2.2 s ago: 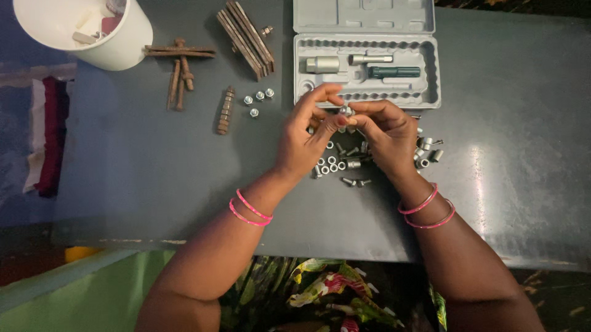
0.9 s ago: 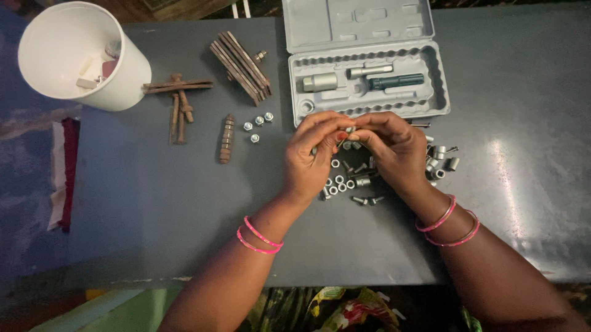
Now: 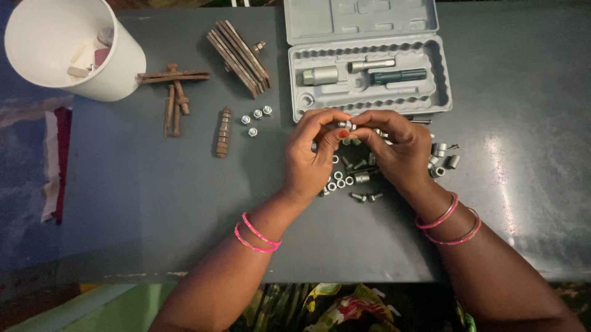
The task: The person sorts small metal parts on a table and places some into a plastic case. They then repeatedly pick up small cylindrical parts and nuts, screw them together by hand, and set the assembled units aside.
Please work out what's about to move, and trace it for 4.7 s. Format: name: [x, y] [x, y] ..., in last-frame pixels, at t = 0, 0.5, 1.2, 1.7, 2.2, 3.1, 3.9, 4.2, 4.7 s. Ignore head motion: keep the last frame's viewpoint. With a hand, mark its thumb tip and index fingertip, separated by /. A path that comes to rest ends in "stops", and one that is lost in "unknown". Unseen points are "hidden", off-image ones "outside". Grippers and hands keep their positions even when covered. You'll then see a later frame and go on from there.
small silver bolt with nut: [346, 124] [346, 123] [348, 124] [343, 124] [343, 126] hidden [244, 117] stops
silver hex nut: hidden hidden hidden hidden hidden [326, 155] [326, 155] [326, 155] [337, 141]
left hand: [344, 127]/[345, 116] [340, 128]/[342, 120] [341, 127]/[346, 119] [340, 131]/[341, 117] [336, 127]/[338, 118] [239, 108]/[239, 107] [302, 147]/[304, 138] [313, 146]/[307, 136] [306, 142]/[304, 134]
right hand: [357, 131]/[361, 117] [358, 128]/[359, 118] [353, 131]/[358, 117] [352, 131]/[356, 117] [355, 132]/[354, 119] [341, 137]/[341, 126] [331, 167]/[329, 157] [327, 170]/[329, 154] [335, 149]/[339, 136]

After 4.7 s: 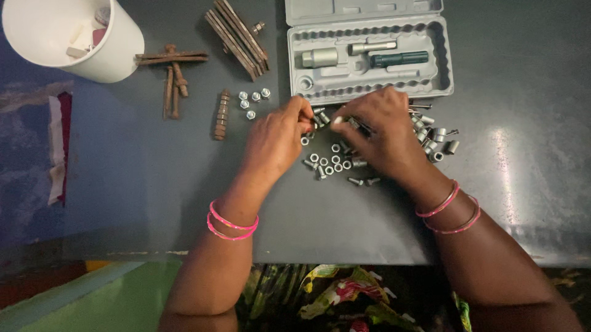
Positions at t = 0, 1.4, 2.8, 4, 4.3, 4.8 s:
small silver bolt: [312, 122] [281, 86] [341, 109] [343, 109] stops
silver hex nut: [338, 120] [410, 59] [353, 110] stops
left hand: [307, 123]/[305, 114] [267, 81]/[287, 66] [337, 114]/[338, 103] [337, 114]/[339, 104] [338, 111]/[339, 100] [338, 106]/[338, 98]
right hand: [337, 129]/[341, 115] [413, 66]/[409, 45] [350, 115]/[357, 108] [366, 106]/[359, 104] [353, 120]/[355, 98] [358, 111]/[357, 95]

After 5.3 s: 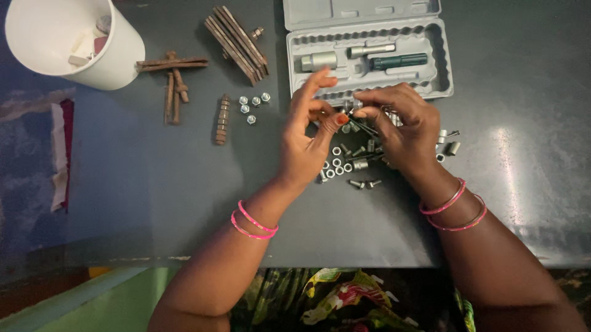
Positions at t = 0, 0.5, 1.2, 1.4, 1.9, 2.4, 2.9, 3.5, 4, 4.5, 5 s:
left hand: [335, 124]/[321, 92] [324, 108]/[336, 99] [337, 127]/[323, 97] [348, 111]/[342, 100] [333, 123]/[317, 99] [327, 105]/[337, 101] [345, 112]/[348, 108] [342, 127]/[338, 105] [340, 129]/[330, 109] [338, 118]/[336, 113] [334, 116]/[332, 98]
right hand: [362, 109]/[359, 94] [354, 115]/[355, 101] [356, 112]/[356, 99] [356, 114]/[355, 103] [356, 111]/[358, 98] [354, 115]/[356, 102] [351, 119]/[355, 106] [355, 112]/[361, 102] [351, 117]/[356, 103] stops

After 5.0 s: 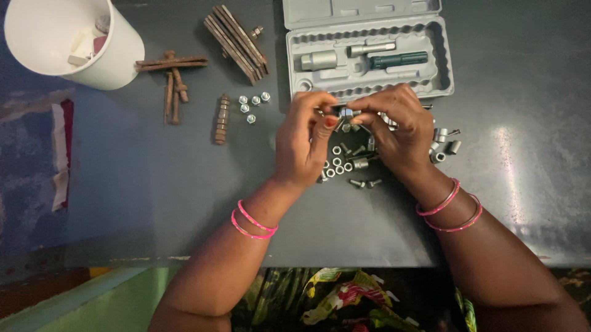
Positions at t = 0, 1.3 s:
left hand: [334, 116]/[332, 99] [332, 99]/[328, 91]

